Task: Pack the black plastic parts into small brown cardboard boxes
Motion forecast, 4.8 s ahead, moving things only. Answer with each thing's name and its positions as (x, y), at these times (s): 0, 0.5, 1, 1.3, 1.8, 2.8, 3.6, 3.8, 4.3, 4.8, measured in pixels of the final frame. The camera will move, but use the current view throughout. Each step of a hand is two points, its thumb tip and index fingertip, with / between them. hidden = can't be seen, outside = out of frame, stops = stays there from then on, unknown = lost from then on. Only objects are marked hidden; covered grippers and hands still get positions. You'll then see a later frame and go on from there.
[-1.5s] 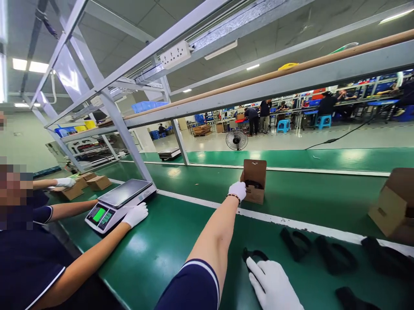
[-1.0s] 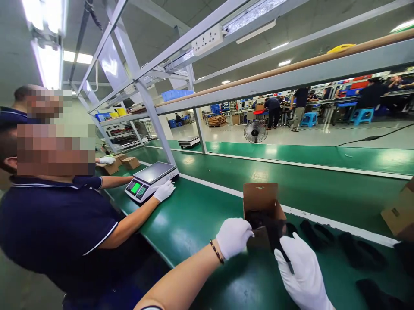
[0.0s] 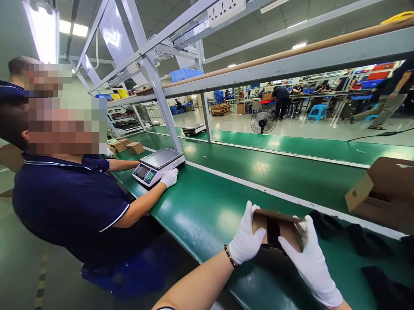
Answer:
small brown cardboard box: (277, 231) (276, 241) (275, 235) (275, 236) (273, 233) (234, 201) (155, 152) stops
small brown cardboard box: (383, 193) (383, 193) (383, 193) (383, 193) (383, 193) (383, 193) (272, 165) (275, 177) (284, 227) (277, 239)
black plastic loop part: (325, 225) (325, 225) (325, 225) (325, 225) (325, 225) (319, 219) (316, 220) (316, 220) (268, 225) (272, 241)
left hand: (265, 233)/(250, 203) (276, 262)/(273, 236) (264, 239)/(271, 234) (265, 242)/(264, 219) (267, 242)/(264, 219) (246, 213)/(248, 201) (260, 174)/(256, 171) (261, 187)/(257, 186) (256, 250)/(245, 215) (255, 241)/(250, 212)
right hand: (282, 236)/(302, 218) (287, 261)/(285, 233) (293, 260)/(283, 245) (282, 271)/(283, 271) (275, 254)/(274, 245) (316, 221)/(318, 211) (309, 225)/(309, 221) (315, 224)/(315, 218) (267, 242)/(266, 229) (297, 242)/(291, 227)

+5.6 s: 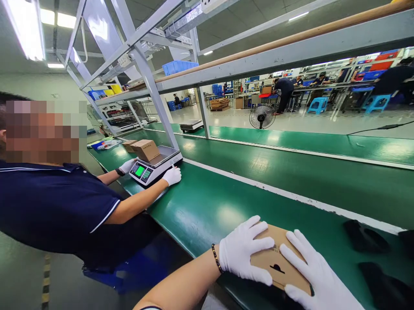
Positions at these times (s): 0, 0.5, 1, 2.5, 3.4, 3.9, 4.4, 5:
small brown cardboard box: (277, 257) (276, 247) (278, 246) (150, 149) stops
small brown cardboard box: hidden hidden hidden outside hidden hidden (290, 204) (294, 211)
black plastic loop part: (365, 237) (365, 237) (365, 237) (329, 236) hidden hidden (287, 217) (290, 219)
left hand: (276, 295)/(271, 245) (266, 257)/(272, 246) (266, 258)/(263, 224) (281, 221)/(277, 208) (282, 219)/(277, 209) (282, 219)/(278, 209) (291, 231)/(271, 196) (279, 226)/(272, 198)
right hand: (287, 287)/(285, 247) (296, 280)/(287, 265) (280, 274)/(275, 265) (334, 247)/(329, 238) unknown

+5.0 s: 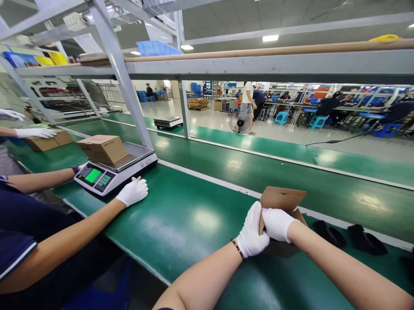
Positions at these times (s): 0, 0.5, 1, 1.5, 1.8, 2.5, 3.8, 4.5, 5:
small brown cardboard box: (282, 220) (285, 228) (292, 236) (288, 230) (283, 230) (272, 223) (129, 148) stops
black plastic loop part: (329, 233) (329, 233) (329, 233) (329, 233) (329, 233) (329, 233) (329, 233) (296, 229) (297, 228)
black plastic loop part: (366, 240) (366, 240) (366, 240) (366, 240) (366, 240) (366, 240) (366, 240) (366, 240) (376, 241)
left hand: (264, 234)/(258, 205) (272, 229)/(273, 211) (285, 263)/(279, 225) (277, 236)/(279, 226) (271, 230)/(269, 209) (266, 225)/(260, 201) (270, 232)/(273, 219) (259, 217)/(261, 213) (260, 218)/(262, 215)
right hand: (266, 227)/(261, 221) (292, 228)/(297, 210) (290, 253)/(290, 225) (295, 250)/(293, 236) (297, 250)/(291, 236) (288, 244)/(284, 236) (267, 223)/(267, 213) (300, 228)/(304, 221) (380, 246)/(373, 240)

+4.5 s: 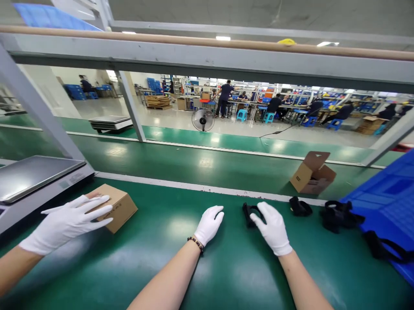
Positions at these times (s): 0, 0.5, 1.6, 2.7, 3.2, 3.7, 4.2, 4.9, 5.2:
small brown cardboard box: (312, 176) (312, 176) (312, 176) (247, 165) (231, 166) (202, 208) (216, 212) (219, 213) (223, 217)
black plastic loop part: (252, 214) (253, 214) (253, 214) hidden (240, 169) (227, 217) stops
black plastic loop part: (299, 207) (306, 207) (313, 212) stops
left hand: (221, 213)/(223, 208) (222, 214)/(225, 210) (222, 215)/(223, 211) (224, 217)/(228, 213) (226, 216)/(229, 215) unknown
right hand: (255, 213)/(259, 205) (309, 210)/(305, 206) (355, 301)/outside (243, 170)/(245, 168) (243, 173)/(245, 173) (234, 223)/(231, 224) (229, 215)/(227, 220) (226, 217)/(227, 223) unknown

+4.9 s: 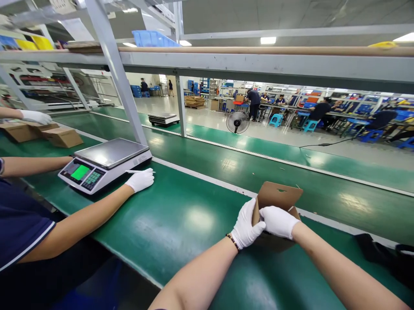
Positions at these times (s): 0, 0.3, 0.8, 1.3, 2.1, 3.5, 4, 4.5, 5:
small brown cardboard box: (277, 217) (277, 222) (281, 234) (284, 235) (280, 232) (267, 222) (152, 174) stops
black plastic loop part: (379, 250) (379, 250) (379, 250) (379, 250) (379, 250) (379, 250) (379, 250) (379, 250) (370, 246)
left hand: (266, 226)/(254, 201) (251, 209)/(258, 198) (274, 238)/(268, 213) (284, 251)/(278, 214) (271, 230)/(275, 218) (278, 244)/(278, 224) (259, 218)/(260, 208) (263, 218)/(264, 213) (263, 219)/(265, 215)

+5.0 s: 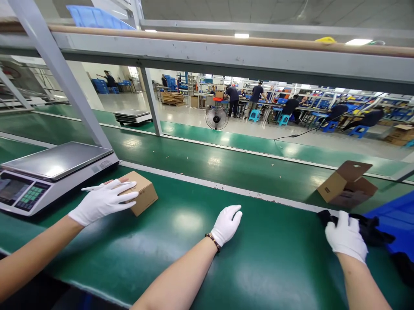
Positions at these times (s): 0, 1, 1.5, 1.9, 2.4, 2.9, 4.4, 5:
small brown cardboard box: (347, 185) (319, 180) (301, 188) (282, 195) (251, 208) (257, 225) (253, 223) (254, 220)
black plastic loop part: (327, 220) (322, 173) (302, 183) (280, 194) (240, 216) (251, 228) hidden hidden
left hand: (239, 212)/(242, 207) (238, 214)/(241, 212) (240, 215)/(243, 213) (242, 214)/(242, 208) (238, 216)/(231, 194) (246, 224)/(240, 200) (250, 225)/(243, 203) (252, 226)/(243, 207)
right hand: (328, 220)/(334, 212) (321, 176)/(322, 176) unknown

